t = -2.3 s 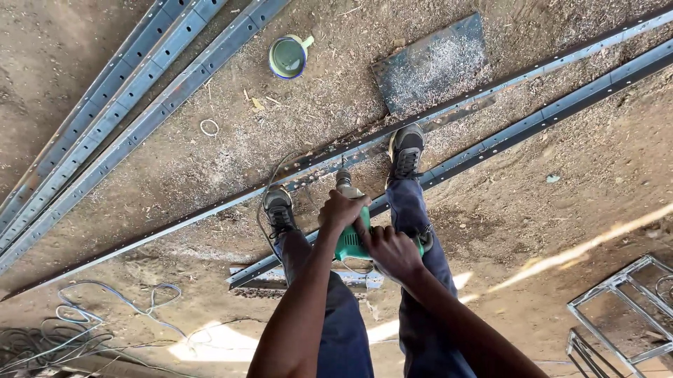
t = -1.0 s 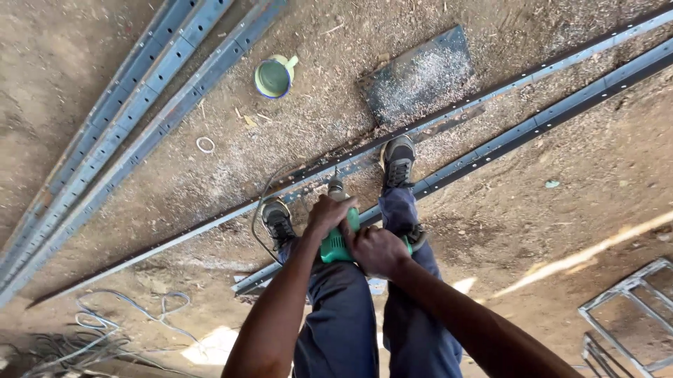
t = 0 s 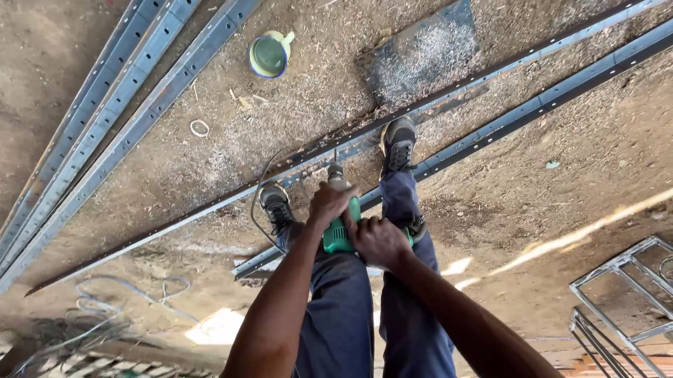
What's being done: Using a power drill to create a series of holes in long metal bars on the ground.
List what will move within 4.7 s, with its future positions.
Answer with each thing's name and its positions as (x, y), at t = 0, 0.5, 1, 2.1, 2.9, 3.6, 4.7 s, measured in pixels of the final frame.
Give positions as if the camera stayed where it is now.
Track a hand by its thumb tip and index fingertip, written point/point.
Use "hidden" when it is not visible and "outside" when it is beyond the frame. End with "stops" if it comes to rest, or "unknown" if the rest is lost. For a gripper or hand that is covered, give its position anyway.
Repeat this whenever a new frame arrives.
right hand: (361, 238)/(359, 226) (362, 247)/(363, 241) (361, 243)/(364, 239) (359, 241)/(363, 237) (367, 239)/(365, 227) (366, 234)/(352, 210) (368, 233)/(352, 207)

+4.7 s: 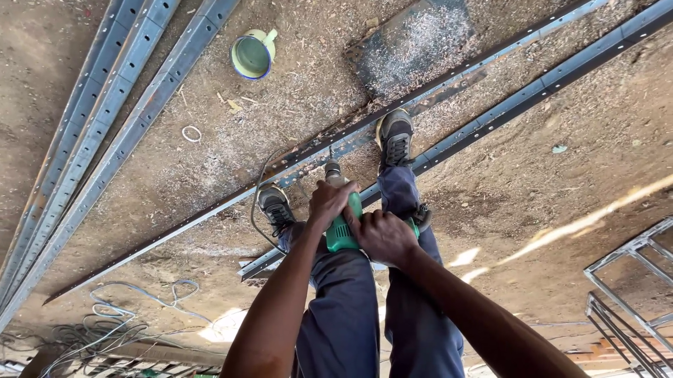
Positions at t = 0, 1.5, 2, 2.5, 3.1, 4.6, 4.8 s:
green power drill: (342, 218) (335, 222) (335, 222) (334, 221) (334, 219) (335, 235) (329, 267)
left hand: (363, 185)/(331, 191) (358, 188)/(328, 191) (360, 188)/(327, 192) (360, 187)/(327, 191) (359, 184)/(326, 191) (359, 198)/(325, 202) (351, 227)/(318, 229)
right hand: (365, 232)/(347, 206) (355, 239)/(347, 221) (354, 237)/(342, 216) (355, 238)/(343, 215) (356, 236)/(343, 212) (367, 252)/(346, 226) (368, 288)/(340, 258)

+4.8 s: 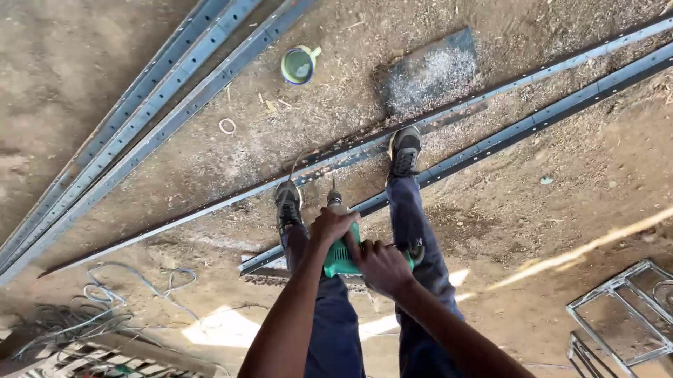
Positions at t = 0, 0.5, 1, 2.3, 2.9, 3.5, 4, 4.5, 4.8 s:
green power drill: (341, 246) (321, 242) (310, 236) (297, 222) (307, 217) (298, 223) (301, 220) stops
left hand: (365, 212)/(332, 215) (335, 211)/(311, 196) (321, 213)/(299, 208) (294, 215)/(286, 224) (293, 227)/(293, 217) (279, 221)/(275, 220) (273, 230)/(287, 236) stops
right hand: (373, 267)/(352, 237) (338, 272)/(331, 241) (332, 265)/(316, 231) (313, 247)/(312, 217) (326, 246)/(330, 236) (314, 249)/(314, 221) (320, 253)/(316, 227) (311, 253)/(314, 240) (313, 251)/(312, 228)

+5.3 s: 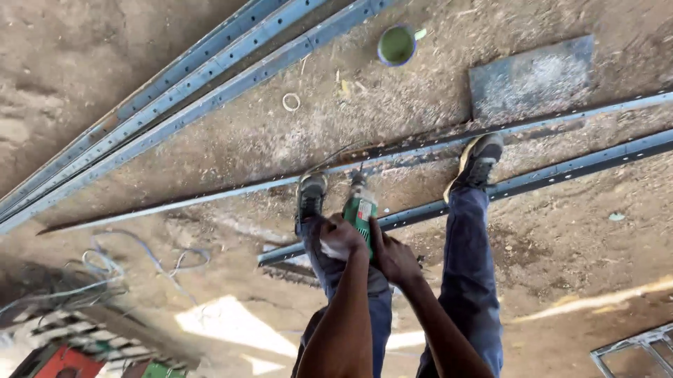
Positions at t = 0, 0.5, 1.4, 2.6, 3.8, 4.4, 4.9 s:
left hand: (335, 217)/(344, 225) (332, 215)/(343, 220) (331, 214)/(340, 216) stops

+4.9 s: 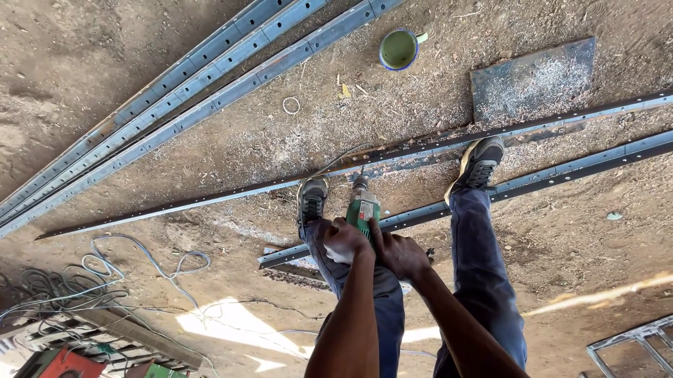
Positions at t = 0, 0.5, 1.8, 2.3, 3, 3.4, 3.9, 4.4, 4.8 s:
green power drill: (363, 214) (363, 216) (330, 261) (302, 262) (358, 259) (380, 241) (368, 227) (364, 226) (361, 225)
long thin steel angle bar: (387, 156) (387, 156) (387, 156) (385, 157) (370, 165) stops
left hand: (336, 224)/(344, 220) (336, 225)/(348, 229) (328, 229)/(325, 227) (296, 232)/(297, 229) (351, 222)/(346, 225) (366, 209)/(373, 215) (358, 194)/(365, 200) (354, 197)/(362, 202) (343, 196)/(354, 196)
right hand: (377, 256)/(373, 220) (379, 253)/(373, 219) (390, 179)/(386, 162) (453, 148)/(453, 147) (375, 245)/(373, 238) (399, 272)/(399, 247) (385, 256)/(384, 234) (379, 257)/(380, 236) (380, 256)/(380, 231)

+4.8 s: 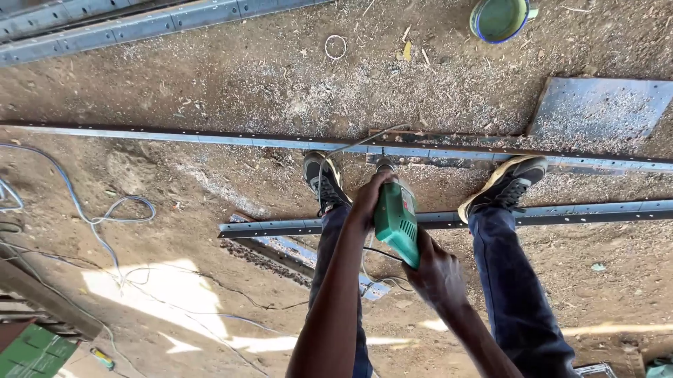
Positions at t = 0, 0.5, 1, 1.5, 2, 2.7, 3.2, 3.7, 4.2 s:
green power drill: (395, 215) (397, 200) (394, 196) (399, 195) (399, 194) (397, 192) (406, 195) (409, 193) (411, 192)
left hand: (387, 173)/(396, 178) (376, 191)/(385, 195) (372, 187)/(381, 197) (381, 178)/(387, 185) (374, 181)/(387, 189) (370, 177)/(381, 189) (376, 178)/(385, 188) (376, 175)/(386, 184) (375, 170)/(390, 181)
right hand: (407, 259)/(417, 228) (403, 256)/(407, 225) (406, 249)/(406, 217) (425, 241)/(416, 211) (418, 245)/(413, 210) (410, 249)/(404, 200) (421, 252)/(408, 199) (426, 251)/(413, 195) (427, 249)/(412, 194)

